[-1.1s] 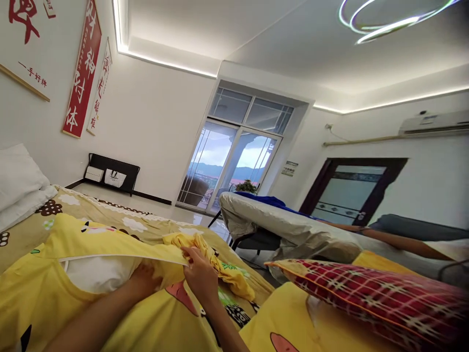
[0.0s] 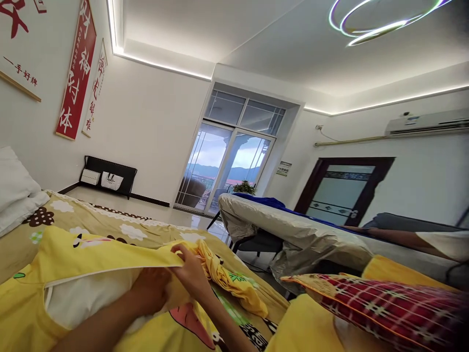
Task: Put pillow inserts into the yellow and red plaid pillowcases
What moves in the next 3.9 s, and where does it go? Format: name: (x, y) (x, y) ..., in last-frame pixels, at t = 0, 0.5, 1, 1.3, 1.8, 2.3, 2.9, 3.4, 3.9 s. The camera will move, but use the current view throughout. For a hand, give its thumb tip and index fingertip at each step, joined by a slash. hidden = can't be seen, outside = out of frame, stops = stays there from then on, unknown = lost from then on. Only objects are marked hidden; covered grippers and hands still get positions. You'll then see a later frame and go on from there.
yellow rabbit-print pillowcase: (103, 288) (113, 283) (112, 285) (114, 286) (112, 288) (112, 294) (113, 302) (112, 305) (119, 314)
white pillow insert: (92, 296) (99, 296) (96, 289) (103, 287) (105, 291) (105, 296) (105, 303) (104, 302) (100, 309)
left hand: (167, 294)/(175, 278) (154, 316)/(161, 293) (165, 285)/(159, 268) (175, 277)/(180, 273) (171, 287)/(175, 291) (180, 296)/(173, 304) (165, 291)/(166, 292) (177, 290)/(177, 296) (181, 295)/(183, 297)
right hand: (171, 264)/(168, 258) (193, 260)/(187, 258) (177, 252)/(168, 245) (178, 255)/(168, 247) (180, 257)/(172, 251) (187, 264)/(178, 255) (185, 266)/(176, 262) (174, 262)/(172, 271) (193, 271)/(185, 273)

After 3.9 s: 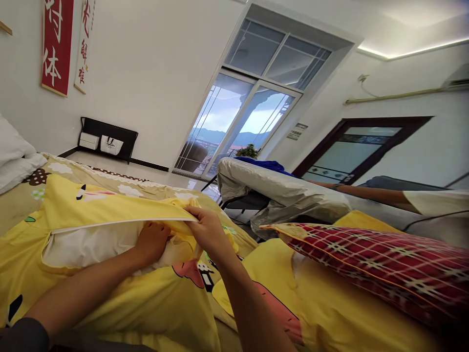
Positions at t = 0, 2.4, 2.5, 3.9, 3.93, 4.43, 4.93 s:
yellow rabbit-print pillowcase: (114, 249) (117, 249) (117, 250) (116, 239) (115, 241) (122, 235) (121, 228)
white pillow insert: (99, 246) (107, 250) (107, 250) hidden hidden (100, 246) (107, 240)
left hand: (168, 235)/(170, 237) (187, 263)/(193, 252) (184, 267)/(191, 251) unknown
right hand: (180, 216)/(173, 218) (175, 212)/(174, 217) (183, 213)/(179, 217) (180, 229)/(172, 224) (178, 231)/(171, 224) (190, 208)/(189, 214) (197, 171)/(193, 174)

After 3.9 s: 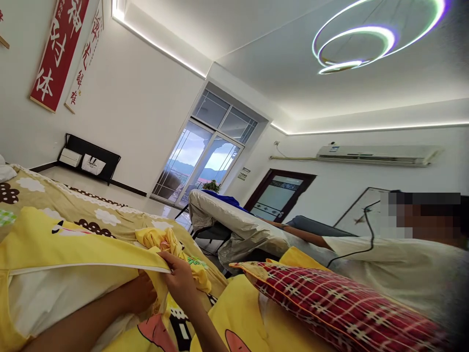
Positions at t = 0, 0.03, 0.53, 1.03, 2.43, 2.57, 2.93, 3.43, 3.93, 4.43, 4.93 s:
yellow rabbit-print pillowcase: (84, 279) (82, 282) (91, 271) (92, 262) (68, 294) (61, 300) (62, 307) stops
white pillow insert: hidden hidden (62, 287) (73, 277) (83, 286) (76, 291) (77, 302) (76, 298) (75, 301) (75, 295) (74, 298)
right hand: (157, 268)/(149, 260) (155, 270)/(148, 261) (166, 240)/(164, 246) (174, 203)/(170, 205) outside outside outside outside outside outside outside

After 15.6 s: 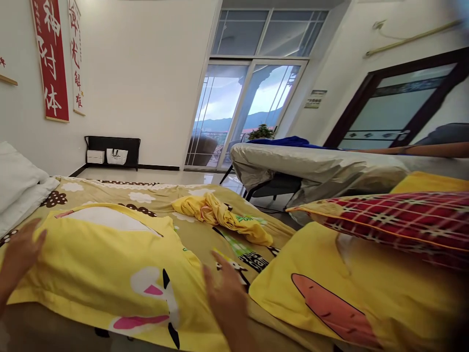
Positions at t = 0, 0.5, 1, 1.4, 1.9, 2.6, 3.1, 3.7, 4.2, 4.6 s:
yellow rabbit-print pillowcase: (114, 269) (121, 269) (120, 267) (111, 265) (106, 272) (110, 273) (110, 276) (100, 272) (82, 253) (85, 255)
white pillow insert: (110, 221) (109, 225) (117, 222) (110, 221) (107, 227) (106, 227) (105, 233) (104, 248) (99, 247) (94, 247)
right hand: (202, 267)/(205, 248) (191, 308)/(193, 287) (165, 234)/(166, 225) (161, 228)/(158, 227) (159, 248)/(159, 238) (178, 281)/(173, 265) (137, 301)/(142, 288) outside (177, 302)/(178, 311) (174, 306)/(177, 313)

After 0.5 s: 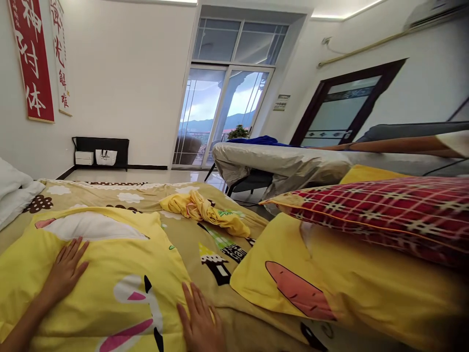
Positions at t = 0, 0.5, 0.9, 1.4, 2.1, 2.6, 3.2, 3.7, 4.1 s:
yellow rabbit-print pillowcase: (110, 274) (108, 272) (100, 270) (94, 278) (98, 279) (97, 283) (87, 279) (67, 261) (70, 263)
white pillow insert: (97, 229) (105, 225) (98, 225) (95, 231) (93, 231) (92, 238) (91, 254) (86, 254) (81, 253)
left hand: (84, 263)/(87, 245) (72, 221)/(75, 209) (53, 216)/(53, 218) (43, 235)/(49, 232) (120, 251)/(113, 249) (120, 262)/(127, 268) (122, 309)/(145, 290) unknown
right hand: (179, 306)/(181, 284) (152, 234)/(153, 225) (149, 229)/(146, 228) (147, 249)/(147, 239) (165, 280)/(160, 265) (125, 305)/(129, 291) outside (163, 302)/(164, 311) (160, 306)/(163, 314)

